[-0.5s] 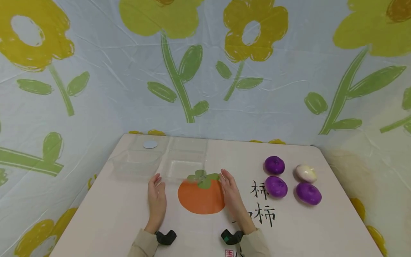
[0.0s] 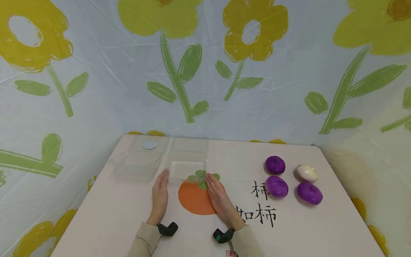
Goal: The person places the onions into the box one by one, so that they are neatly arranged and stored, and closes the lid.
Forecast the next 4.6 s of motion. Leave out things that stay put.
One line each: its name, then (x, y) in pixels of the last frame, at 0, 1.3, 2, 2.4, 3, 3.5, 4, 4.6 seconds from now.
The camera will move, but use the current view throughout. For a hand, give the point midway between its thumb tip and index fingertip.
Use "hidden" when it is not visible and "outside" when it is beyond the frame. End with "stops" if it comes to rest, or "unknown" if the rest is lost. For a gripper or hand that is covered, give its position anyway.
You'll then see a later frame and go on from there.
clear plastic clamshell box: (186, 165) (196, 167) (205, 168) (210, 168) (213, 168) (213, 169) (213, 170) (214, 177)
left hand: (166, 174) (177, 175) (186, 175) (191, 176) (197, 178) (196, 176) (196, 177) (197, 187)
right hand: (211, 179) (218, 180) (225, 179) (231, 178) (233, 179) (234, 179) (235, 179) (236, 189)

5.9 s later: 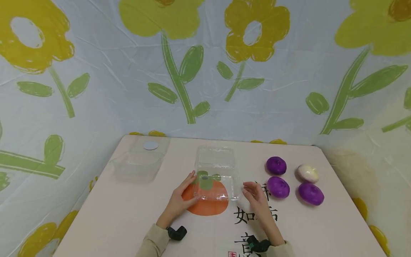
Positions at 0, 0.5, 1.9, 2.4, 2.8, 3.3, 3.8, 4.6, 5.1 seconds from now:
bright purple onion: (278, 187) (278, 187) (278, 187) (278, 187) (278, 187) (279, 187) (278, 179) (263, 170) (243, 170)
right hand: (246, 187) (286, 181) (281, 185) (280, 187) (280, 187) (282, 185) (281, 179) (264, 170) (244, 170)

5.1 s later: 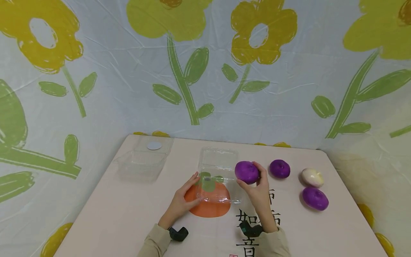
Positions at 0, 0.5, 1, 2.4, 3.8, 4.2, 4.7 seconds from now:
bright purple onion: (247, 172) (227, 176) (218, 179) (210, 181) stops
right hand: (247, 172) (226, 177) (216, 181) (209, 183) (249, 167) (275, 165) (283, 164)

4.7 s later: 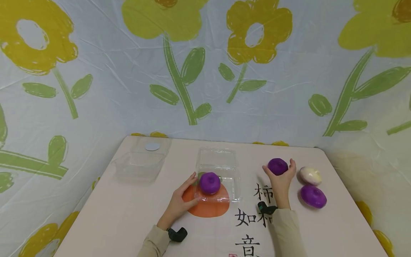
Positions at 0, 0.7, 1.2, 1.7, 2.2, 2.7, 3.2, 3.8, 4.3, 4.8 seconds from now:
dark purple onion: (277, 168) (276, 166) (277, 167) (278, 167) (278, 161) (274, 157) (260, 161) (238, 179) (231, 185) (229, 189)
right hand: (281, 163) (280, 167) (281, 168) (283, 167) (282, 161) (278, 157) (262, 161) (240, 179) (231, 185) (229, 187)

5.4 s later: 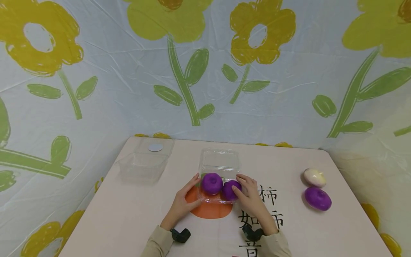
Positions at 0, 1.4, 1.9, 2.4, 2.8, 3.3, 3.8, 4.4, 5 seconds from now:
left hand: (202, 191) (202, 191) (203, 191) (202, 191) (203, 191) (200, 189) (200, 188) (198, 189) (202, 201)
right hand: (236, 184) (244, 173) (246, 172) (245, 171) (244, 172) (242, 175) (243, 177) (250, 188) (242, 206)

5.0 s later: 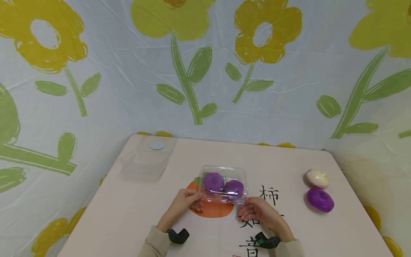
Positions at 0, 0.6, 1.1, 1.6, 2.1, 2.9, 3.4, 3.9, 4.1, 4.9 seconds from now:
left hand: (204, 200) (207, 201) (207, 200) (207, 200) (208, 199) (204, 202) (203, 203) (194, 189) (199, 189) (206, 185)
right hand: (243, 206) (241, 203) (240, 204) (240, 206) (241, 207) (241, 205) (245, 205) (247, 192) (243, 193) (240, 188)

